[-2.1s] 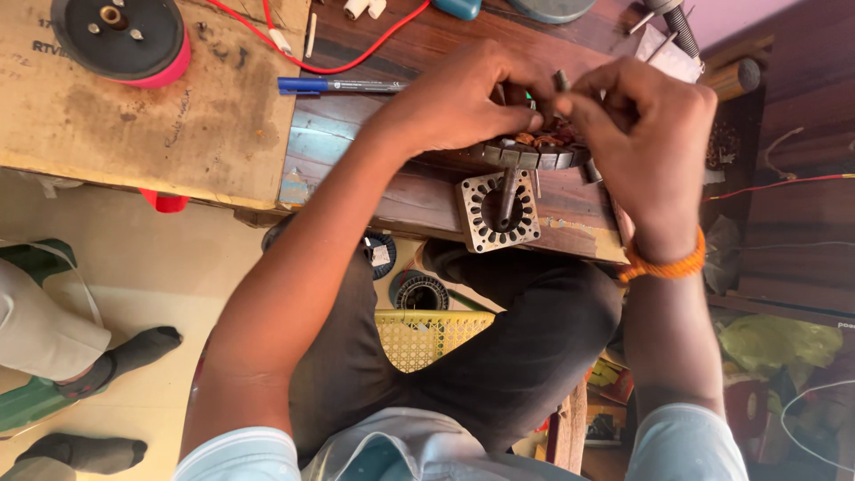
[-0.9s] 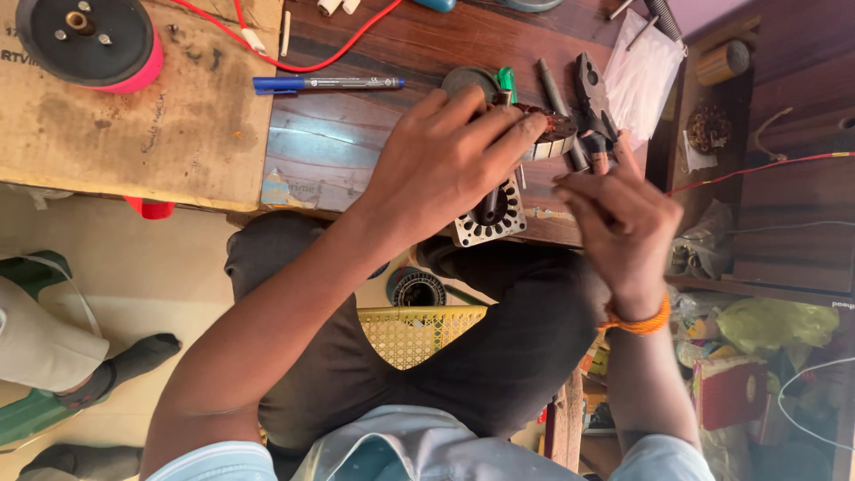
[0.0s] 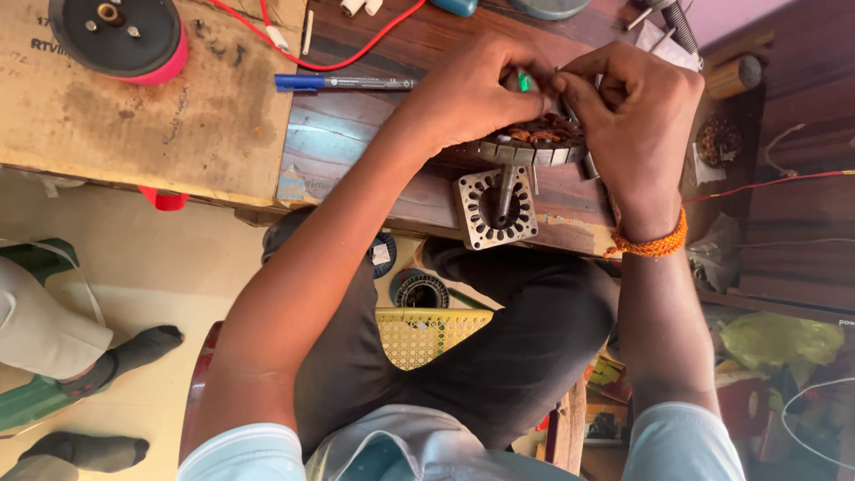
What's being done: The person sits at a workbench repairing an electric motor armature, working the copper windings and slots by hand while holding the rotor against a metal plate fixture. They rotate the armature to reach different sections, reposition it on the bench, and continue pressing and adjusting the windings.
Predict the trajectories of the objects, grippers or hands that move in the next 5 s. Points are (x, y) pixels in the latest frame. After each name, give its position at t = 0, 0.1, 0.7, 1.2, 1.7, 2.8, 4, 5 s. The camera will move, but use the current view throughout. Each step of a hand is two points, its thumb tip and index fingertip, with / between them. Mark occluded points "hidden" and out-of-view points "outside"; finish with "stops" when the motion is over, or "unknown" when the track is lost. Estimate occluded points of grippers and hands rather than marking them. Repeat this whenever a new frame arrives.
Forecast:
left hand: (552, 106)/(552, 86) (540, 115)/(548, 98) (532, 123)/(542, 109) (520, 159)/(549, 115) (522, 173)/(541, 119) (511, 128)/(525, 114) (535, 169)/(542, 118) (519, 126)/(539, 111)
right hand: (573, 83)/(582, 78) (569, 71)/(578, 72) (503, 201)/(502, 196) (590, 188)/(589, 185) (585, 113)/(590, 119) (532, 174)/(546, 158) (590, 98)/(600, 99) (527, 174)/(534, 176)

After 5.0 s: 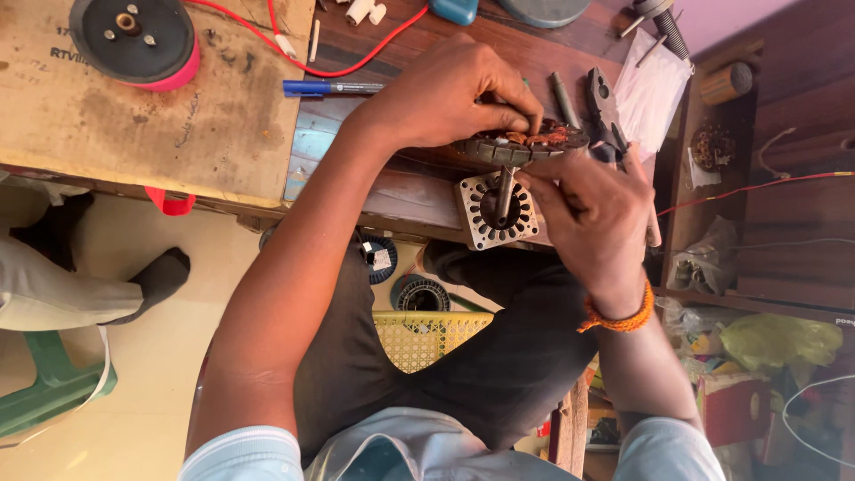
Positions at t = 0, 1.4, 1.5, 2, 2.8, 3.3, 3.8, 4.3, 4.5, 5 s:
left hand: (517, 130)/(536, 116) (518, 170)/(542, 124) (518, 169)/(539, 124) (522, 162)/(532, 122) (517, 130)/(540, 119) (542, 164)/(546, 124) (516, 178)/(534, 120) (560, 169)/(537, 111) (554, 114)/(556, 68) (516, 130)/(534, 119)
right hand: (525, 177)/(532, 178) (578, 165)/(583, 165) (574, 150)/(577, 149) (591, 136)/(594, 139) (549, 156)/(566, 144) (511, 202)/(514, 196) (594, 183)/(600, 184) (569, 101)/(579, 103) (563, 82)/(576, 84) (537, 183)/(546, 175)

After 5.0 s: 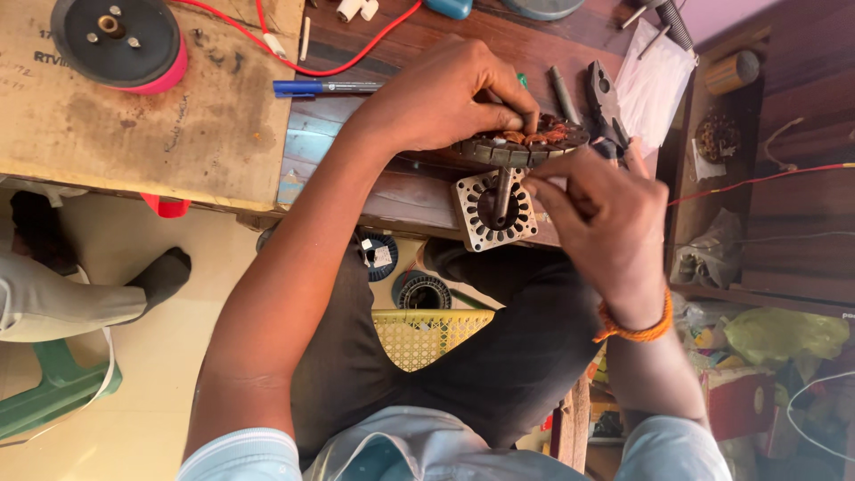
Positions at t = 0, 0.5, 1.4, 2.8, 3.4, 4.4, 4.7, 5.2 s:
left hand: (513, 127)/(532, 116) (518, 178)/(528, 123) (555, 127)/(527, 101) (522, 177)/(537, 122) (520, 171)/(533, 124) (522, 129)/(535, 114) (524, 190)/(532, 125) (516, 176)/(534, 120)
right hand: (535, 182)/(544, 174) (559, 207)/(556, 196) (561, 82)/(568, 76) (573, 188)/(574, 184) (575, 107)/(575, 106) (520, 200)/(527, 190) (535, 208)/(539, 206) (585, 156)/(587, 155)

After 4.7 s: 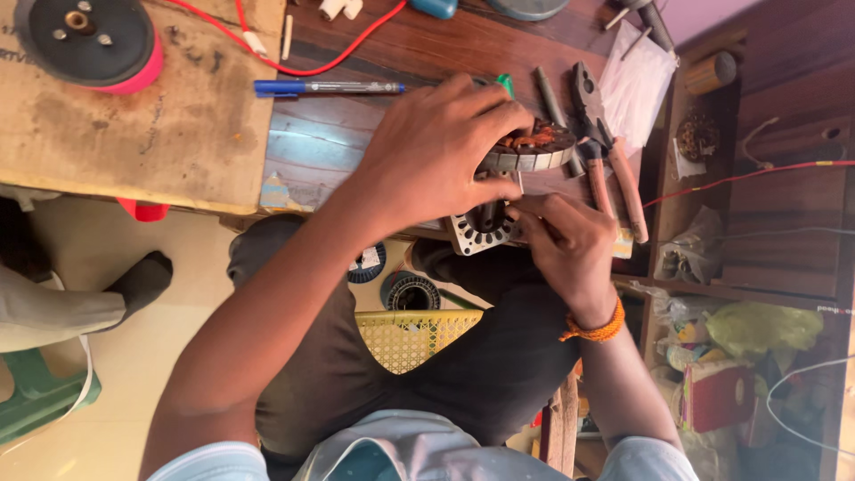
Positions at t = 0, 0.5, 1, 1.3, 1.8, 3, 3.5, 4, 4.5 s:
left hand: (509, 191)/(517, 126) (501, 177)/(518, 121) (538, 182)/(511, 128) (525, 118)/(528, 110) (504, 130)/(523, 118) (502, 173)/(512, 123) (524, 117)/(533, 103) (519, 128)/(530, 115) (505, 179)/(520, 121)
right hand: (520, 209)/(525, 206) (569, 158)/(571, 157) (556, 83)/(556, 72) (557, 79)/(568, 84) (522, 185)/(523, 181) (571, 106)/(574, 94) (545, 93)/(561, 91) (511, 201)/(509, 191) (562, 196)/(563, 190)

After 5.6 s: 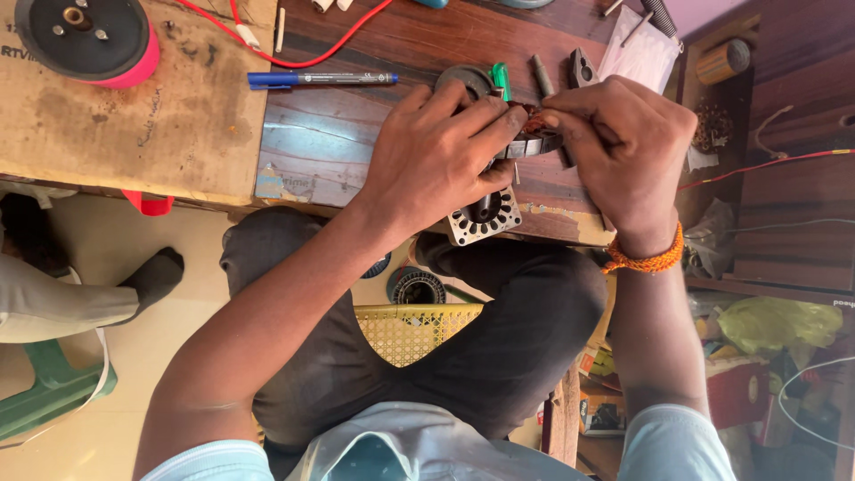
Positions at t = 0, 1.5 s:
left hand: (506, 170)/(517, 108) (531, 95)/(526, 59)
right hand: (560, 111)/(562, 107) (542, 51)/(557, 47)

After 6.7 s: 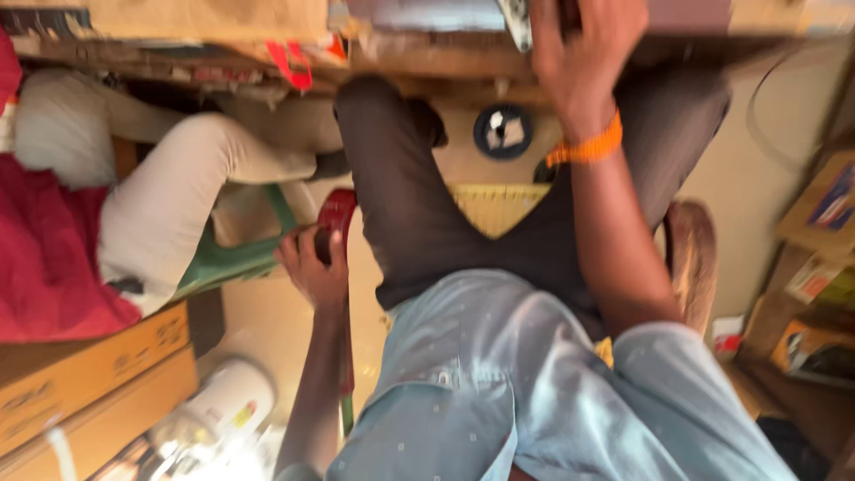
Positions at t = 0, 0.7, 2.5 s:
left hand: (331, 228)/(317, 223) (343, 108)/(337, 100) (225, 123)/(217, 125)

